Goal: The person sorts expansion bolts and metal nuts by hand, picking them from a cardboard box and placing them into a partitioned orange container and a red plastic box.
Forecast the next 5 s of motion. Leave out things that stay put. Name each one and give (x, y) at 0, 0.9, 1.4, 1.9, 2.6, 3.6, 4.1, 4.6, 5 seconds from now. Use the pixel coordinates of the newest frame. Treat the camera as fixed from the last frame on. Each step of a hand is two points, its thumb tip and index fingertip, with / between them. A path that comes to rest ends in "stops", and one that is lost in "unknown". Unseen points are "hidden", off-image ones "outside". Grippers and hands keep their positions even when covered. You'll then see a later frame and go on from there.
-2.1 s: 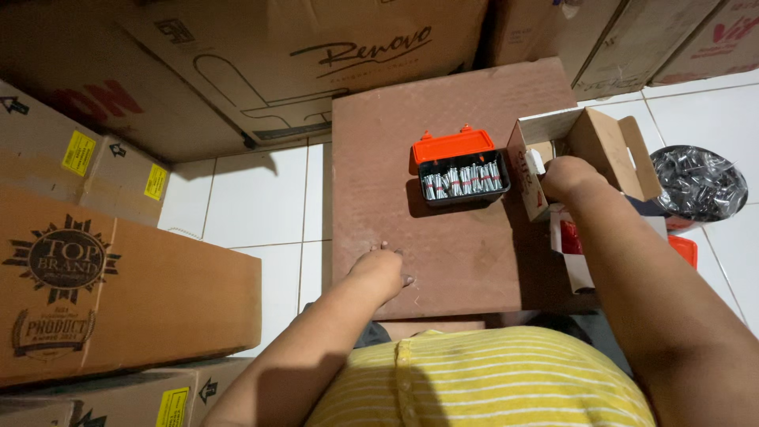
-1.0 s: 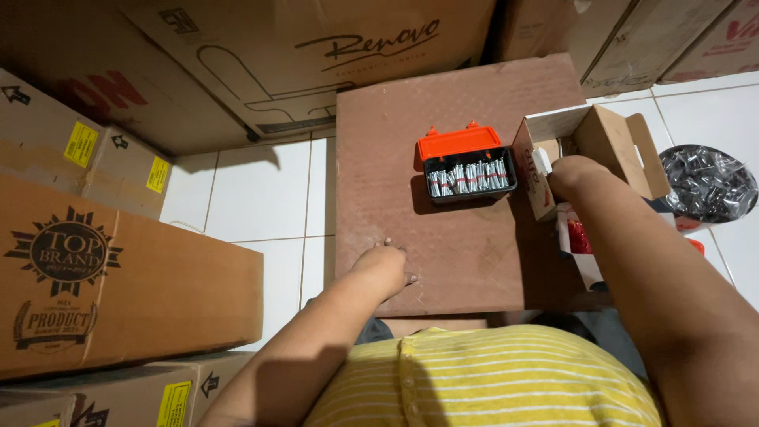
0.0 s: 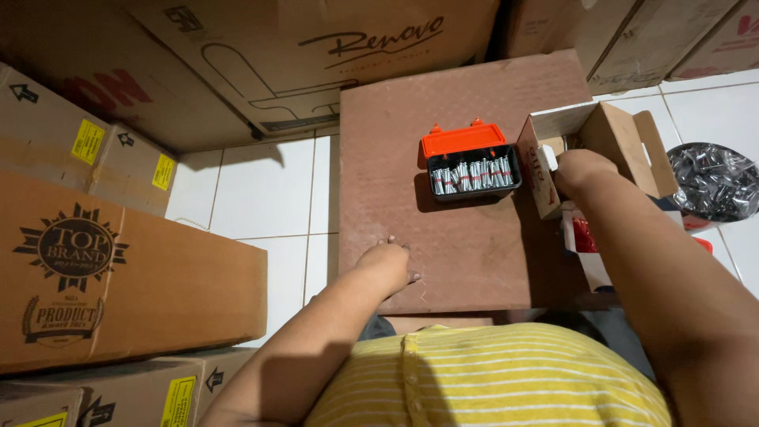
left hand: (416, 272)/(405, 247) (421, 276)/(408, 245) (452, 251)/(449, 247) (455, 251)/(453, 243) (451, 242)/(450, 233) (435, 251)/(434, 238) (434, 248)/(433, 239) (433, 249)/(433, 239) (438, 250)/(440, 241)
right hand: (561, 179)/(566, 182) (565, 169)/(581, 176) (455, 252)/(471, 245) (468, 242)/(466, 231) (458, 251)/(462, 234) (577, 174)/(578, 172) (575, 153)/(576, 160) (572, 150)/(573, 155) (552, 163)/(567, 154)

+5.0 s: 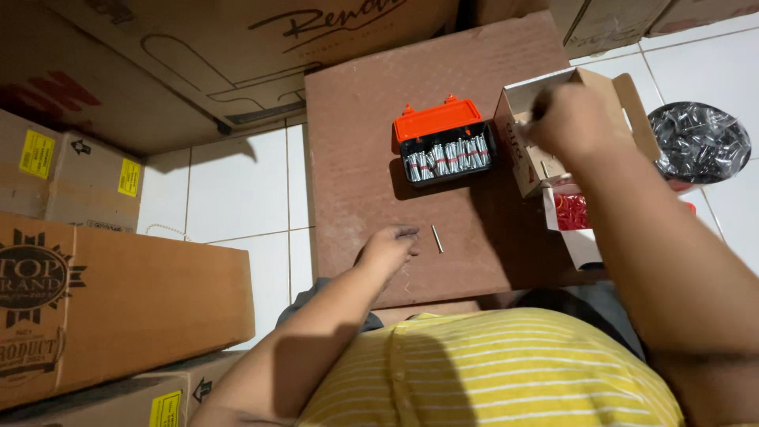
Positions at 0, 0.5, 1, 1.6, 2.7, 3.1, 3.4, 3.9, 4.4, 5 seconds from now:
left hand: (416, 239)/(417, 229) (436, 241)/(435, 233) (428, 240)/(426, 229) (420, 238)/(421, 229) (421, 239)/(423, 229) (424, 242)/(426, 232) (434, 243)/(434, 230) (436, 243)/(439, 227) (415, 241)/(415, 227) (411, 240)/(410, 224)
right hand: (525, 140)/(540, 128) (445, 237)/(445, 228) (487, 173)/(483, 165) (549, 130)/(557, 129) (551, 124)/(537, 110) (452, 234)/(451, 219) (448, 234)/(449, 220) (446, 231)/(447, 219) (540, 121)/(542, 103) (538, 159)/(534, 150)

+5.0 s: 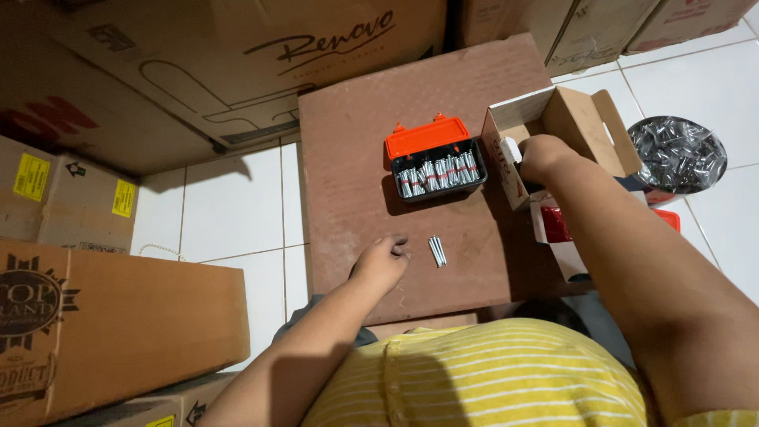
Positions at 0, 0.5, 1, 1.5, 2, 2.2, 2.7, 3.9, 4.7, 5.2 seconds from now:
left hand: (405, 255)/(405, 239) (405, 254)/(405, 241) (405, 254)/(406, 242) (407, 257)/(405, 242) (405, 258)/(406, 242) (405, 255)/(407, 239) (420, 264)/(420, 253) (424, 263)/(423, 250) (414, 264)/(414, 249) (414, 263)/(414, 249)
right hand: (526, 173)/(522, 165) (537, 173)/(536, 175) (546, 164)/(544, 168) (531, 179)/(529, 172) (542, 167)/(538, 163) (553, 165)/(541, 148) (442, 252)/(435, 235) (432, 253)/(429, 241) (540, 155)/(543, 164) (541, 162)/(540, 166)

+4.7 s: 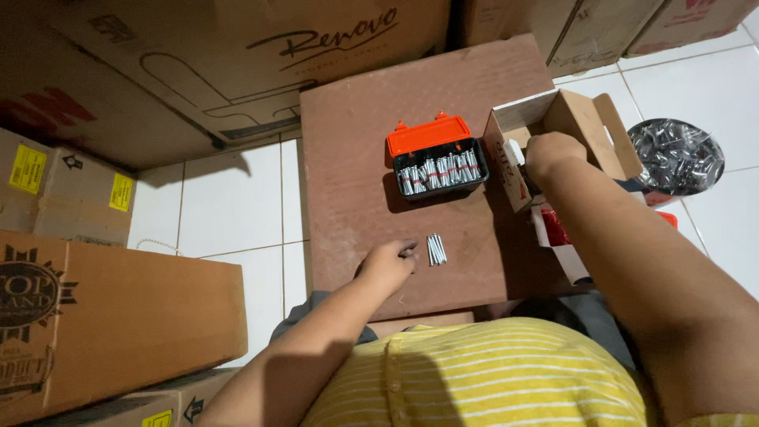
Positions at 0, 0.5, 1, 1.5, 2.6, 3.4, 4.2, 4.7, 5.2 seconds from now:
right hand: (541, 153)/(544, 162) (542, 159)/(541, 164) (552, 169)/(550, 172) (542, 175)/(541, 179) (537, 170)/(536, 172) (441, 243)/(441, 226) (437, 257)/(431, 250) (441, 236)/(441, 226) (514, 150)/(499, 138)

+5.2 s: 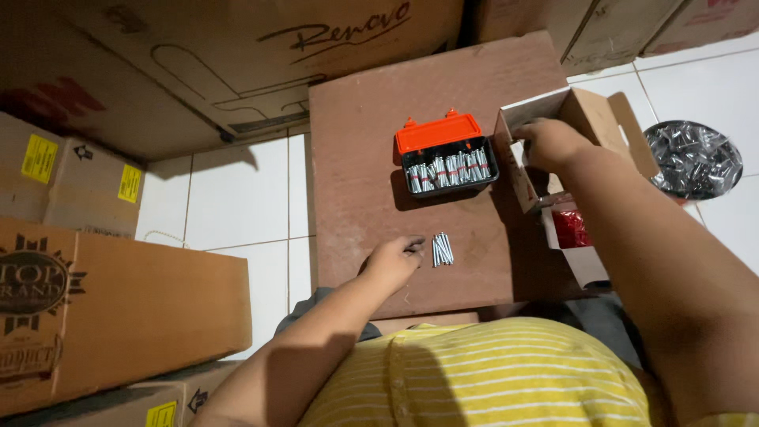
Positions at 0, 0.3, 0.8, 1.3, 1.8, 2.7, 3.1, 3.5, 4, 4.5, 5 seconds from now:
left hand: (423, 256)/(422, 240) (425, 256)/(423, 240) (424, 254)/(422, 238) (423, 255)/(422, 240) (423, 257)/(420, 243) (428, 257)/(427, 245) (430, 261)/(431, 249) (429, 259)/(426, 250) (438, 249)/(434, 244) (444, 253)/(436, 243) (448, 254)/(445, 244)
right hand: (527, 149)/(511, 137) (524, 157)/(510, 143) (534, 148)/(514, 140) (529, 150)/(522, 120) (492, 190)/(484, 170) (433, 246)/(433, 239) (450, 235)/(450, 223) (452, 249)/(455, 240) (443, 252)/(449, 244) stops

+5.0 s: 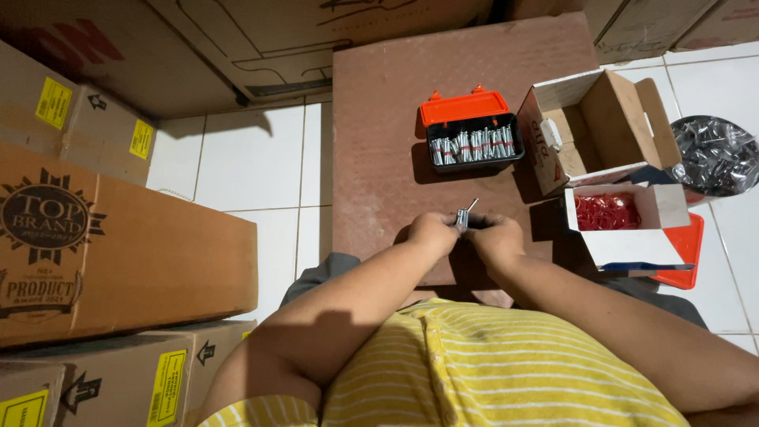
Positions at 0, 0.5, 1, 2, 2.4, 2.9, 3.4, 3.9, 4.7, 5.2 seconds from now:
bunch of silver nails: (463, 219) (462, 202) (454, 207) (440, 191) (438, 216) (448, 238) (449, 238) (462, 257) (465, 223) (440, 209)
left hand: (464, 228)/(460, 219) (464, 208)/(461, 199) (458, 216)/(458, 208) (450, 190)/(452, 179) (450, 207)/(452, 201) (467, 236)/(452, 236) (469, 240)/(458, 240) (465, 278)/(465, 272) (461, 242)/(453, 238) (441, 224)/(437, 223)
right hand: (458, 228)/(465, 216) (459, 211)/(464, 198) (456, 211)/(461, 206) (453, 206)/(443, 193) (444, 242)/(449, 207) (451, 263)/(443, 217) (447, 266)/(440, 219) (462, 292)/(447, 263) (455, 235)/(455, 225) (602, 210)/(605, 202)

